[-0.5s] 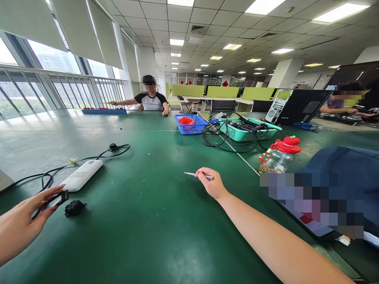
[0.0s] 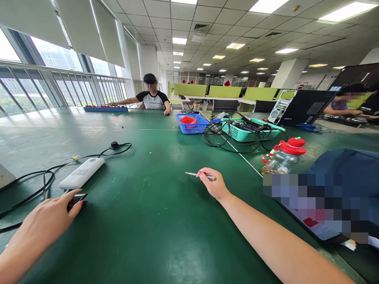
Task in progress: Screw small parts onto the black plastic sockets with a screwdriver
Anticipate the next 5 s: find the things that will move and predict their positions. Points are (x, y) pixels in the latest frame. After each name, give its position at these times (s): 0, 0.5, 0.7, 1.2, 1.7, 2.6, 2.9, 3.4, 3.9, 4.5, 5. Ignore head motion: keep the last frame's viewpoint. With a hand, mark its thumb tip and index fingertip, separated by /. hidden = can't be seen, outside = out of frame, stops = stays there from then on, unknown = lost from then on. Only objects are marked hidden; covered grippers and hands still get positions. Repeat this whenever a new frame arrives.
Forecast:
small silver screwdriver: (201, 176) (200, 176) (196, 178) (189, 191) (188, 193) (187, 196) (187, 196) (187, 196) (198, 179) (197, 180) (191, 185)
black rectangular plastic socket: (76, 200) (85, 202) (133, 188) (174, 177) (174, 179) stops
left hand: (80, 199)/(79, 190) (88, 202)/(90, 197) (130, 190)/(135, 181) (176, 179)/(181, 170) (177, 182)/(181, 175) (177, 182)/(182, 175) (177, 182)/(182, 175) (177, 182)/(182, 174) (177, 185)/(183, 166) stops
right hand: (199, 173)/(198, 179) (198, 173)/(196, 179) (193, 179)/(191, 183) (183, 193)/(185, 196) (182, 193)/(184, 197) (180, 197)/(185, 200) (181, 198)/(185, 201) (180, 196)/(185, 200) (193, 175)/(194, 183) (192, 174)/(193, 184) (186, 182)/(186, 189)

